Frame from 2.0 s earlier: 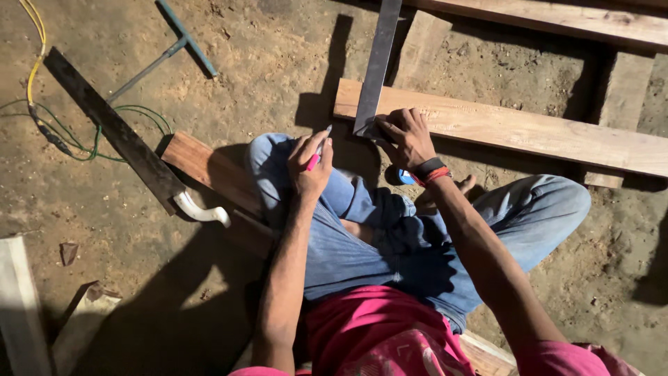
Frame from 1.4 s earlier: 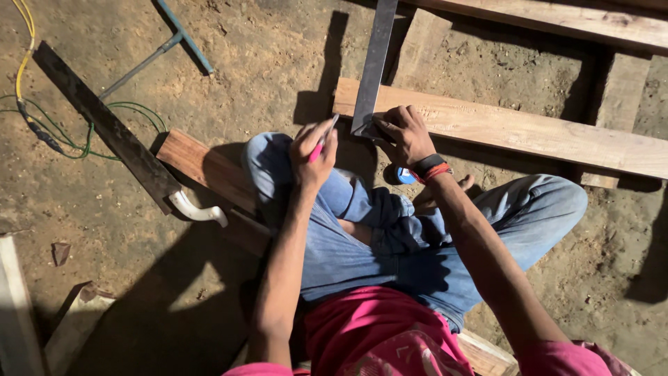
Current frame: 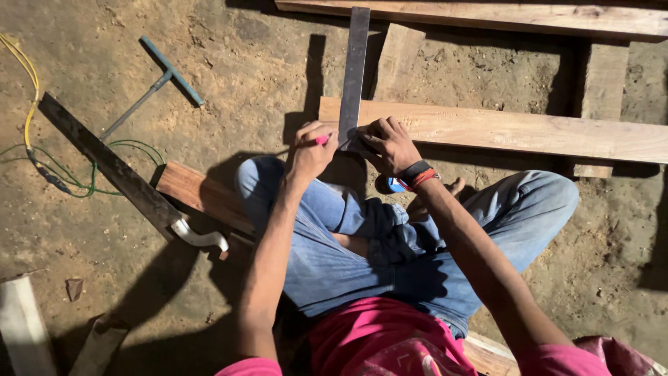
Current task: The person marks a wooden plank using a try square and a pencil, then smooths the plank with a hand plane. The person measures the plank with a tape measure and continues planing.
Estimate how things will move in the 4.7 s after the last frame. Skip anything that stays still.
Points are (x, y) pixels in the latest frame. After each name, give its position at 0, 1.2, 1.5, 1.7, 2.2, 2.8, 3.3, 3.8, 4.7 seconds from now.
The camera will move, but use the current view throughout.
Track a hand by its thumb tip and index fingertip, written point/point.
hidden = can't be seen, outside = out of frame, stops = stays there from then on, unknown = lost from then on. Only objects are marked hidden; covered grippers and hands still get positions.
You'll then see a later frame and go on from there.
metal try square: (353, 89) (495, 111) (634, 144) (620, 118) (431, 121) (419, 124) (418, 124) (421, 121) (424, 121)
pen with pink cap: (326, 138) (341, 164) (371, 144) (376, 135) (337, 189) (344, 185) (353, 189) (401, 153) (404, 168)
left hand: (340, 127)/(336, 129) (357, 152)/(351, 139) (397, 144)/(375, 113) (409, 138)/(385, 103) (355, 173)/(333, 150) (359, 183)/(345, 161) (370, 183)/(360, 164) (413, 140)/(412, 127) (419, 157)/(412, 165)
right hand: (363, 154)/(359, 134) (483, 186)/(492, 165) (580, 199)/(608, 179) (562, 191)/(591, 168) (433, 191)/(434, 166) (429, 189)/(426, 166) (429, 189)/(425, 166) (433, 189)/(427, 168) (434, 191)/(430, 169)

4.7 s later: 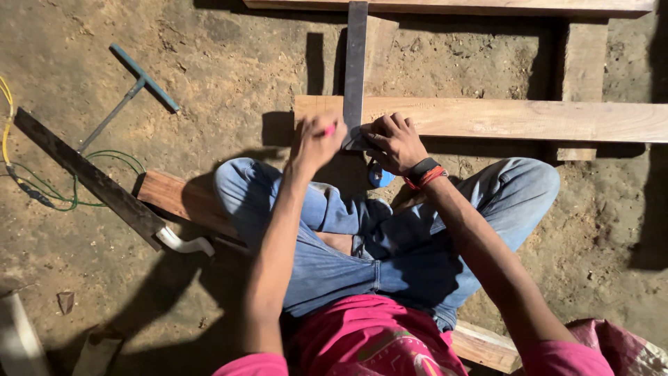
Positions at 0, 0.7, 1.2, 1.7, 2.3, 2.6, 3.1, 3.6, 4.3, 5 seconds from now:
metal try square: (354, 86) (526, 82) (415, 73) (358, 76) stops
pen with pink cap: (331, 129) (294, 99) (301, 112) (297, 109) (296, 109) (295, 108) (295, 109) (294, 108) (328, 123) (323, 134)
long wooden plank: (484, 118) (488, 115) (491, 133) (486, 130) (487, 132) (486, 133) (485, 133) (484, 132) (476, 132) (476, 132)
left hand: (343, 118)/(339, 127) (332, 104)/(309, 77) (310, 120)/(311, 97) (308, 119)/(306, 92) (307, 120)/(304, 92) (307, 120)/(303, 94) (307, 120)/(303, 92) (307, 120)/(302, 90) (337, 114)/(337, 106) (335, 124)/(337, 117)
right hand: (370, 154)/(364, 133) (486, 155)/(509, 130) (405, 156)/(413, 127) (371, 147)/(369, 122) (365, 144)/(365, 120) (365, 144)/(363, 120) (365, 145)/(363, 122) (364, 144)/(362, 121) (364, 147)/(362, 125) (365, 145)/(366, 128)

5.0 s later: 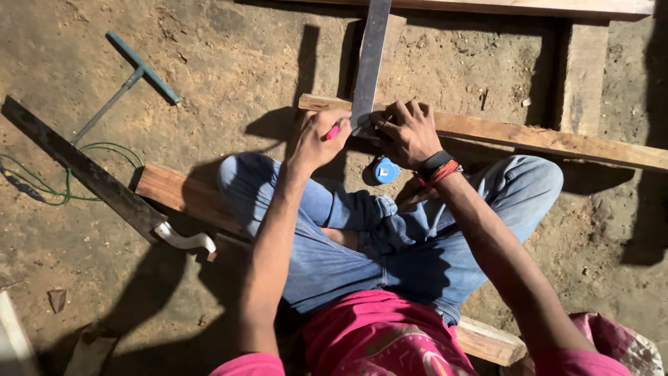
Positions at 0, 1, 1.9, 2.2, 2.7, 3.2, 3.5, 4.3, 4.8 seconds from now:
metal try square: (367, 75) (355, 76) (341, 75) (340, 76) (342, 74) (345, 72) (345, 71) (455, 92) (390, 165)
pen with pink cap: (335, 129) (278, 157) (279, 155) (278, 155) (315, 123) (317, 120) (310, 117) (321, 207) (376, 226)
left hand: (347, 119)/(349, 112) (286, 144)/(283, 132) (287, 141)/(282, 130) (286, 141)/(283, 130) (326, 111)/(323, 101) (329, 107)/(328, 101) (321, 108)/(320, 103) (337, 183)/(333, 171) (404, 225)/(405, 201)
right hand: (376, 141)/(376, 124) (366, 142)/(362, 116) (354, 138)/(349, 112) (354, 139)/(349, 113) (356, 140)/(349, 115) (356, 139)/(352, 117) (356, 140)/(353, 116) (430, 174)/(445, 147) (402, 229)/(404, 196)

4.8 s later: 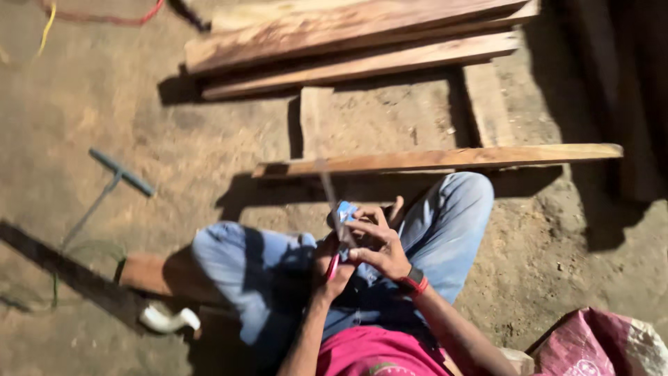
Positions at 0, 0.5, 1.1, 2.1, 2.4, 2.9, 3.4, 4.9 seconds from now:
metal try square: (332, 202) (262, 232) (240, 212) (243, 206) (250, 203) (263, 203) (270, 204) (263, 198)
pen with pink cap: (334, 261) (277, 269) (273, 268) (279, 260) (281, 260) (289, 267) (293, 253) (384, 160)
long wooden plank: (438, 159) (433, 161) (327, 155) (276, 157) (241, 162) (242, 166) (242, 166) (232, 171)
left hand: (360, 254)/(356, 232) (301, 257)/(286, 244) (292, 250)/(276, 238) (298, 246)/(279, 237) (301, 247)/(281, 237) (307, 252)/(288, 237) (298, 257)/(286, 234) (299, 246)/(280, 231)
right hand: (353, 257)/(349, 225) (440, 169)/(446, 150) (346, 155)/(341, 134) (413, 125)/(420, 131) (378, 138)/(377, 140) (323, 291)/(301, 269) (316, 296)/(299, 288) (368, 150)/(372, 160)

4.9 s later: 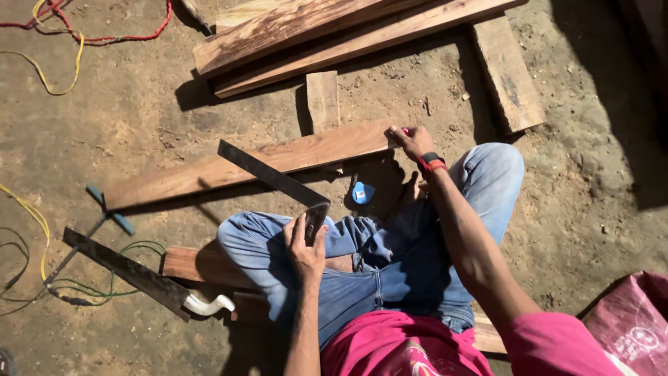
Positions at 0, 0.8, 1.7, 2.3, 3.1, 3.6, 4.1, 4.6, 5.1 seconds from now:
metal try square: (284, 183) (350, 120) (355, 120) (358, 117) stops
pen with pink cap: (405, 132) (477, 146) (468, 190) (472, 153) (450, 157) (412, 143) (388, 139) (391, 155) (399, 170)
left hand: (325, 226)/(304, 213) (347, 185)/(348, 164) (351, 183)/(349, 162) (351, 181)/(350, 161) (352, 179)/(353, 158) (350, 178)/(353, 158) (344, 176)/(349, 158) (345, 175)/(352, 156) (352, 177)/(353, 157)
right hand: (386, 124)/(393, 134) (481, 130)/(469, 121) (511, 164)/(478, 161) (471, 147)/(450, 147) (447, 148)/(429, 151) (403, 140)/(403, 136) (378, 136)/(375, 127) (383, 153)/(380, 141) (390, 172)/(384, 162)

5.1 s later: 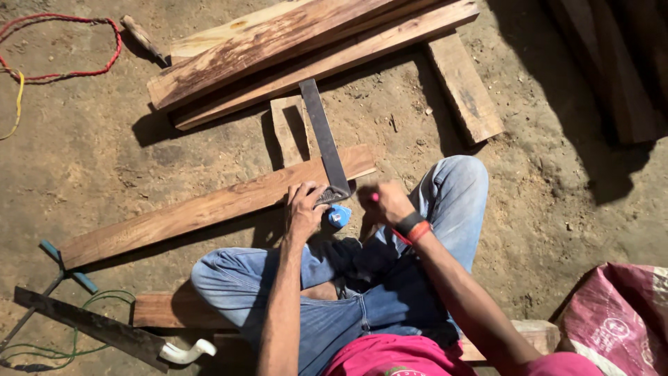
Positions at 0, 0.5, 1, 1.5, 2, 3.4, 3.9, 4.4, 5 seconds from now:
metal try square: (326, 144) (313, 148) (343, 139) (342, 140) (342, 139) (346, 139) stops
pen with pink cap: (373, 196) (418, 185) (414, 185) (414, 185) (381, 162) (426, 200) (422, 198) (423, 196) (379, 155)
left hand: (326, 207)/(325, 187) (322, 213)/(318, 193) (343, 202)/(342, 183) (343, 204)/(341, 184) (337, 201)/(342, 182) (347, 202)/(346, 183) (350, 201)/(350, 181) (351, 202)/(351, 181) (342, 202)/(348, 182)
right hand: (364, 200)/(357, 190) (412, 184)/(407, 176) (408, 183)/(407, 176) (408, 183)/(406, 175) (375, 160)/(373, 150) (418, 196)/(418, 184) (415, 195)/(417, 183) (414, 192)/(417, 181) (369, 155)/(367, 144)

